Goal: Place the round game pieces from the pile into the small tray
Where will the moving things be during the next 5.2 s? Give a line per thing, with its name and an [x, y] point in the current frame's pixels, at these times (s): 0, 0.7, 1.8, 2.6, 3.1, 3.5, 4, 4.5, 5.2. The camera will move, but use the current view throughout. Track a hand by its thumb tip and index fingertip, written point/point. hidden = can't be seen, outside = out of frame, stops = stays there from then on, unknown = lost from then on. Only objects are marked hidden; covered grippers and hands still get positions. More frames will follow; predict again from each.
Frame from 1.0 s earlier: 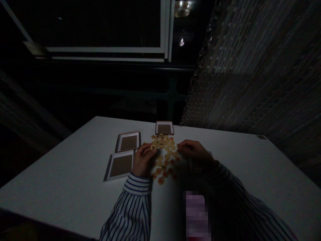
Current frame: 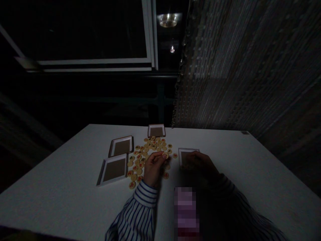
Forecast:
round wooden game piece: [166, 156] [179, 154] hidden hidden hidden hidden hidden hidden hidden
left hand: [166, 156]/[163, 154] [177, 152]/[178, 150] [179, 161]/[179, 155] [184, 163]/[187, 160] [185, 163]/[189, 159] [182, 165]/[181, 157] [170, 149]/[170, 144] [171, 151]/[169, 148] [170, 153]/[169, 151]
right hand: [189, 158]/[188, 158] [190, 160]/[187, 159] [183, 154]/[182, 154] unknown

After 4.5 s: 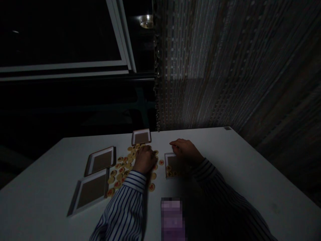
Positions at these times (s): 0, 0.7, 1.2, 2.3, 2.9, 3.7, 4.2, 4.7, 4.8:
round wooden game piece: hidden hidden [155, 153] [164, 161] [166, 165] hidden hidden hidden hidden
left hand: [156, 158]/[154, 154] [155, 159]/[155, 158] [155, 154]/[155, 151] [167, 164]/[164, 159] [169, 168]/[169, 163] [169, 167]/[172, 163] [169, 167]/[171, 163] [167, 167]/[169, 163] [167, 166]/[168, 163]
right hand: [174, 147]/[170, 144] [173, 150]/[169, 147] [173, 150]/[169, 147] [174, 154]/[170, 152] [176, 165]/[172, 162] [175, 168]/[170, 165] stops

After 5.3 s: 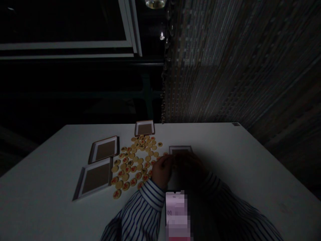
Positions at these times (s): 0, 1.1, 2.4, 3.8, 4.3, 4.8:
left hand: [172, 158]/[174, 156] [167, 160]/[169, 155] [167, 160]/[170, 155] [141, 155]/[141, 151] [133, 168]/[134, 166] [139, 174]/[141, 169]
right hand: [179, 161]/[174, 157] [181, 161]/[183, 160] [181, 163]/[182, 162] [183, 152]/[179, 149] [168, 156]/[165, 153] [148, 167]/[147, 165]

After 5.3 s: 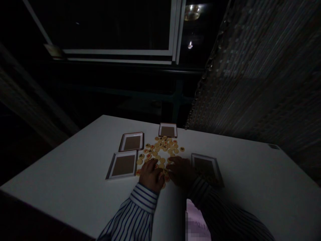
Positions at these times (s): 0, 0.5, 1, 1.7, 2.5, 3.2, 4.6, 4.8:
round wooden game piece: hidden hidden hidden hidden [164, 167] [175, 167] hidden hidden
round wooden game piece: hidden hidden hidden [167, 169] [179, 166] [190, 163] hidden hidden
left hand: [161, 175]/[162, 170] [161, 175]/[162, 170] [161, 174]/[163, 170] [161, 170]/[162, 166] [164, 168]/[163, 164] [175, 167]/[173, 164] [201, 167]/[204, 166] [200, 166]/[203, 164]
right hand: [170, 172]/[167, 169] [169, 174]/[165, 168] [168, 176]/[165, 168] [167, 171]/[165, 166] [168, 170]/[165, 166] [194, 168]/[190, 165] [203, 172]/[198, 167] [200, 171]/[198, 168]

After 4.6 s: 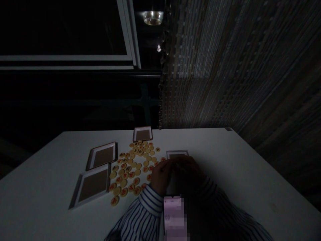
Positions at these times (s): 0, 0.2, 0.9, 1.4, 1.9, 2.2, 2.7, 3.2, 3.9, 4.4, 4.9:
left hand: [172, 162]/[175, 161] [170, 162]/[174, 159] [171, 167]/[171, 161] [172, 174]/[172, 162] [172, 174]/[172, 163] [172, 174]/[172, 163] [172, 174]/[172, 163] [172, 174]/[172, 163] [172, 172]/[171, 163] [172, 172]/[171, 163] [171, 169]/[172, 167]
right hand: [174, 167]/[171, 162] [172, 166]/[171, 164] [182, 162]/[181, 160] [182, 165]/[183, 164] [183, 164]/[184, 165] [183, 166]/[184, 165] [183, 167]/[184, 166] [177, 168]/[177, 166] [182, 156]/[180, 154] [184, 154]/[182, 152] [184, 153]/[181, 152]

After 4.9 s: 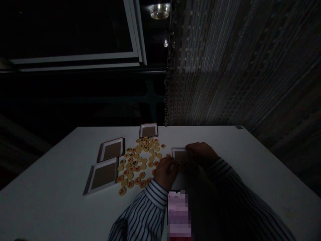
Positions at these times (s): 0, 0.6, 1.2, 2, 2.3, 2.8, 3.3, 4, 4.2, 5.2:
round wooden game piece: hidden hidden hidden hidden [148, 146] [150, 143] [156, 152] hidden hidden hidden
left hand: [176, 165]/[177, 163] [149, 151]/[150, 150] [143, 156]/[142, 150] [143, 157]/[142, 151] [140, 155]/[142, 150] [140, 153]/[142, 148] [152, 153]/[154, 150] [163, 156]/[163, 154] [165, 153]/[165, 151] [175, 161]/[173, 157]
right hand: [190, 150]/[187, 149] [178, 149]/[176, 147] [151, 148]/[151, 146] [146, 149]/[147, 146] [147, 147]/[148, 144] [149, 145]/[149, 142] [156, 155]/[155, 149] [174, 156]/[171, 151] [177, 152]/[174, 150] [178, 159]/[176, 158]

